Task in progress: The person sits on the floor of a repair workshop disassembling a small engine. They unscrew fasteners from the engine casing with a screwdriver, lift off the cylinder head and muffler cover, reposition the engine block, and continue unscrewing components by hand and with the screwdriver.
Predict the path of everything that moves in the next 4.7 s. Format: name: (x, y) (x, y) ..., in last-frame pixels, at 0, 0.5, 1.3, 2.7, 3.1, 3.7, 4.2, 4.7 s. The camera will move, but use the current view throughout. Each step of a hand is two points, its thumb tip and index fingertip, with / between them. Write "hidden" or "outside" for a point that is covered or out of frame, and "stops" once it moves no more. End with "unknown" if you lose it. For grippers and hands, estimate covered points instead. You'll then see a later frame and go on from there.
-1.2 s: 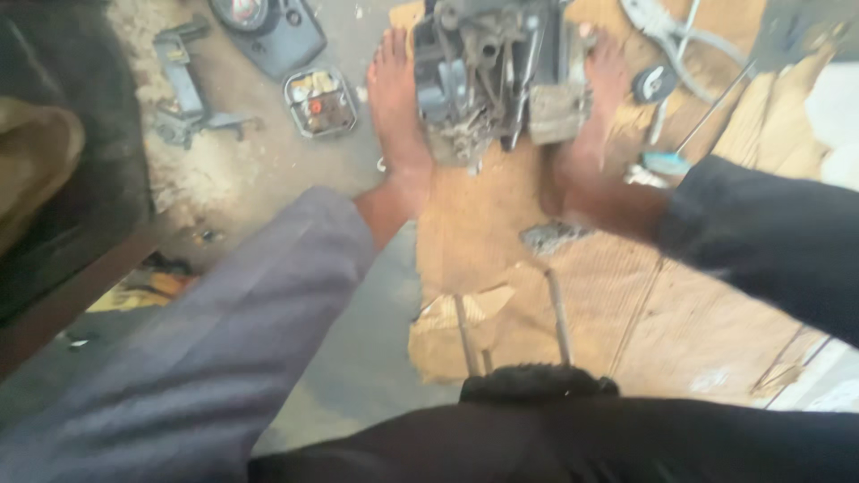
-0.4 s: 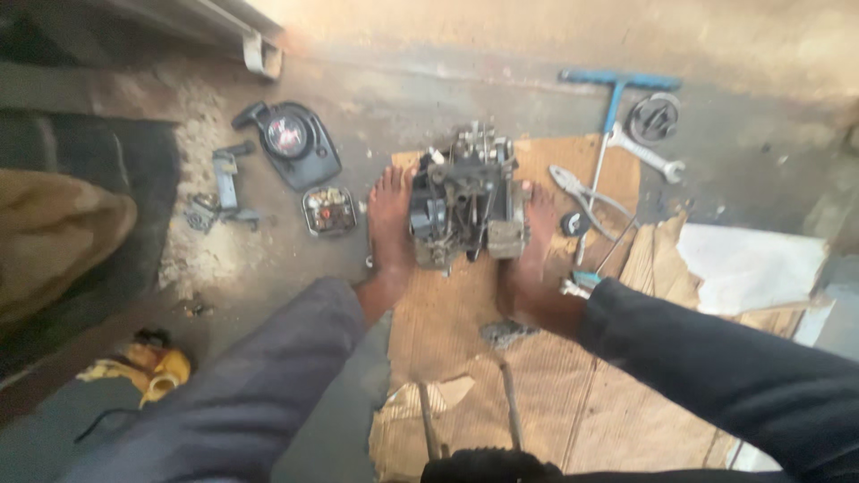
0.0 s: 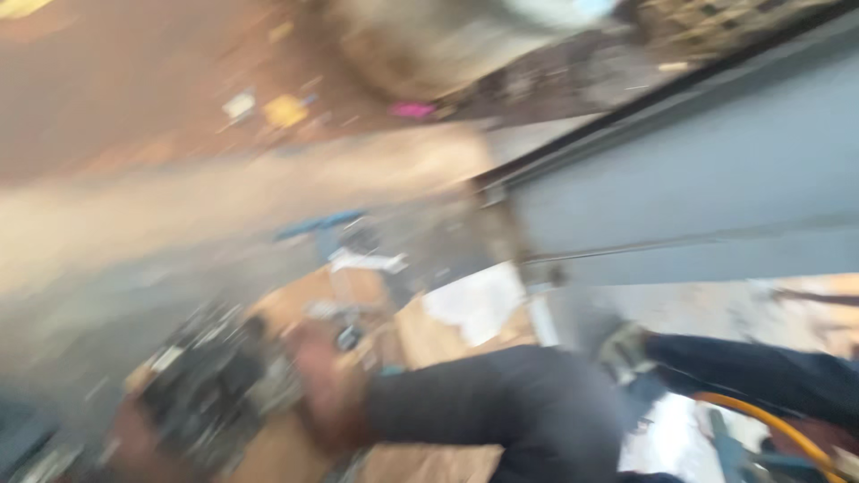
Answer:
small engine block: (208, 389) (208, 389) (208, 389) (233, 375) (232, 368) (245, 373) (253, 371) (253, 371)
right hand: (270, 282)/(250, 305) (270, 281)/(245, 302) (299, 333)/(282, 342) (469, 350)/(425, 318) (456, 333)/(427, 307) (467, 314)/(441, 289) (304, 331)/(278, 329) (305, 327)/(282, 329)

